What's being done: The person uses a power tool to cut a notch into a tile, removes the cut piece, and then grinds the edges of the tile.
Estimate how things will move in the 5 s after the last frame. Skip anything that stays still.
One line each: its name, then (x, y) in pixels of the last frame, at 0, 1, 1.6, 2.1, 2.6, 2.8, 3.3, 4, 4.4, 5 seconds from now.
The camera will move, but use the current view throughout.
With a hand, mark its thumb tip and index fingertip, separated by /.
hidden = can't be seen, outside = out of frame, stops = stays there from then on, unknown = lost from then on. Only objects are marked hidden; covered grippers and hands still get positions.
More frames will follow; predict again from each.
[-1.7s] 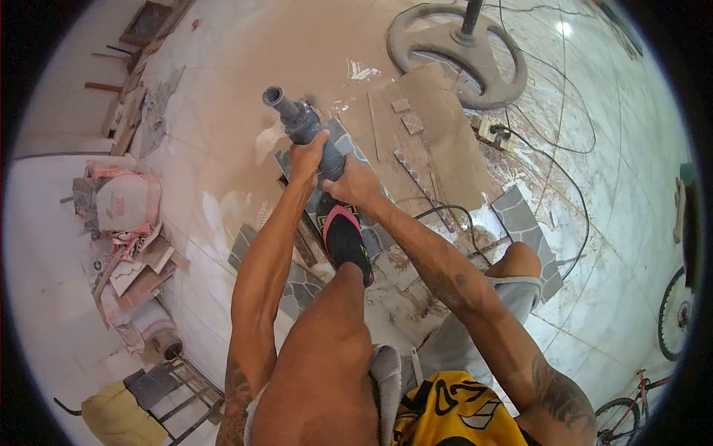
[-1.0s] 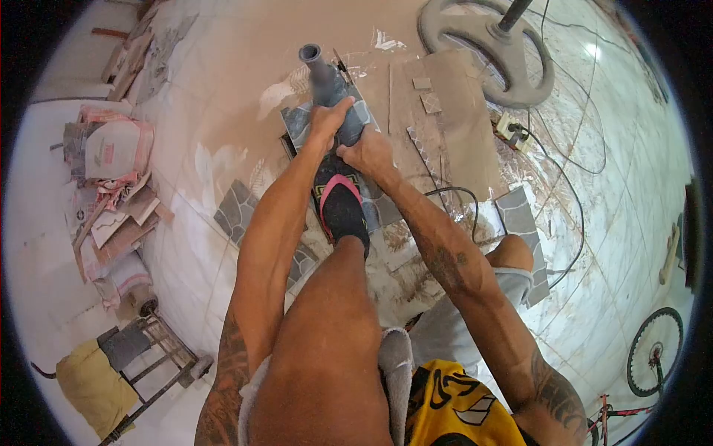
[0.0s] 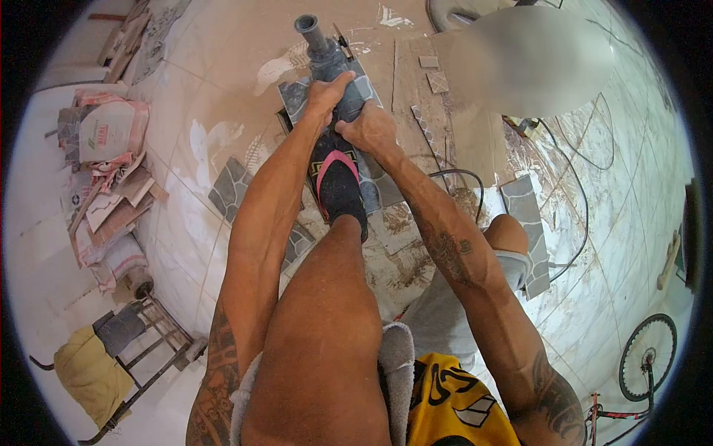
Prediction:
gray angle grinder: (330, 66) (331, 66) (332, 69) (332, 70) (333, 70) (333, 71) (334, 71) (336, 76) stops
left hand: (351, 73)/(348, 82) (352, 75)/(348, 85) (353, 78)/(350, 89) (353, 77)/(349, 90) (356, 78)/(349, 89) (356, 80)/(351, 91) (356, 82)/(350, 93) (358, 86)/(353, 99) (360, 85)/(354, 98) (361, 91)/(351, 102)
right hand: (340, 126)/(366, 117) (340, 127)/(367, 116) (342, 132)/(368, 120) (343, 132)/(369, 120) (343, 133)/(370, 121) (344, 136)/(372, 123) (346, 136)/(371, 126) (346, 142)/(373, 130) stops

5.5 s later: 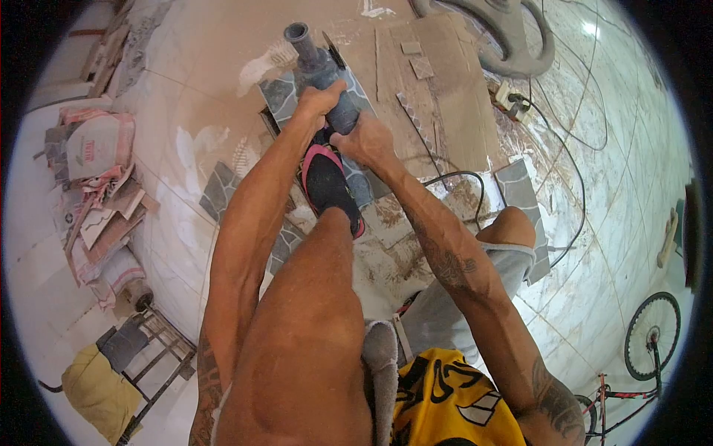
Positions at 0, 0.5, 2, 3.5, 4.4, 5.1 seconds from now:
gray angle grinder: (322, 75) (322, 79) (326, 86) (332, 85) (340, 77) (333, 88)
left hand: (344, 84)/(334, 97) (344, 89)/(333, 100) (313, 108)/(300, 80) (337, 112)/(322, 106) (320, 97)/(310, 78) (359, 106)/(334, 111)
right hand: (335, 139)/(362, 126) (338, 142)/(364, 132) (340, 146)/(367, 131) (343, 145)/(369, 133) (359, 148)/(385, 135) (346, 155)/(371, 141)

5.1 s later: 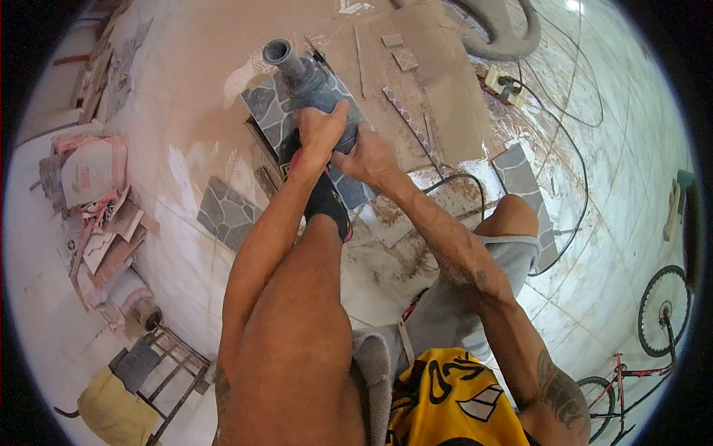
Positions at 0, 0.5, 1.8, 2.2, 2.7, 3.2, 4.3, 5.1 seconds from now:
gray angle grinder: (314, 90) (311, 91) (311, 89) (311, 91) (313, 93) (316, 100) (317, 105) (320, 107)
left hand: (343, 105)/(320, 113) (342, 106)/(308, 117) (341, 105)/(308, 114) (342, 106)/(308, 116) (344, 109)/(312, 119) (347, 112)/(316, 124) (348, 119)/(319, 131) (353, 123)/(321, 133)
right hand: (335, 157)/(359, 141) (335, 159)/(360, 140) (333, 156)/(360, 137) (333, 158)/(360, 140) (333, 160)/(361, 143) (338, 167)/(364, 148) (342, 171)/(367, 151) (344, 176)/(370, 157)

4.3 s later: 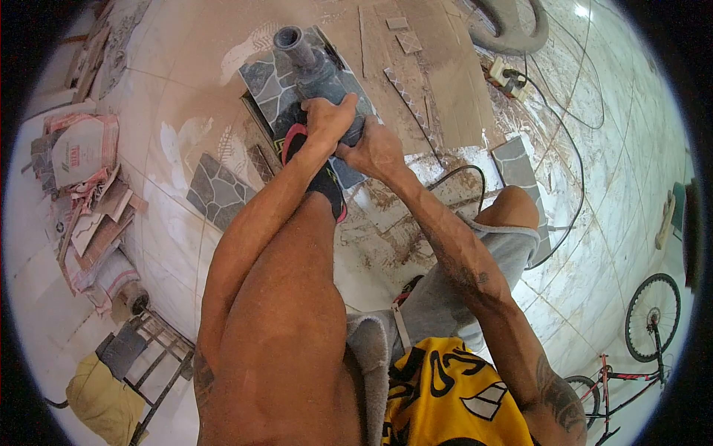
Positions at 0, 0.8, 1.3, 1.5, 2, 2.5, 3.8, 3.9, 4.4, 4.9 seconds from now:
gray angle grinder: (319, 81) (322, 84) (322, 86) (322, 86) (326, 91) (327, 90) (331, 97) (331, 97) (333, 99) (335, 103)
left hand: (349, 98)/(318, 109) (355, 101)/(321, 111) (357, 102)/(323, 111) (357, 102)/(322, 111) (359, 105)/(336, 117) (354, 106)/(339, 120) (356, 114)/(353, 127) (357, 115)/(352, 129) (360, 116)/(347, 128) (362, 118)/(355, 132)
right hand: (341, 150)/(367, 131) (343, 155)/(371, 138) (344, 156)/(371, 138) (345, 156)/(371, 134) (348, 162)/(375, 139) (345, 161)/(376, 144) (354, 169)/(381, 150) (355, 170)/(381, 151) (355, 172)/(380, 153) (359, 176)/(383, 154)

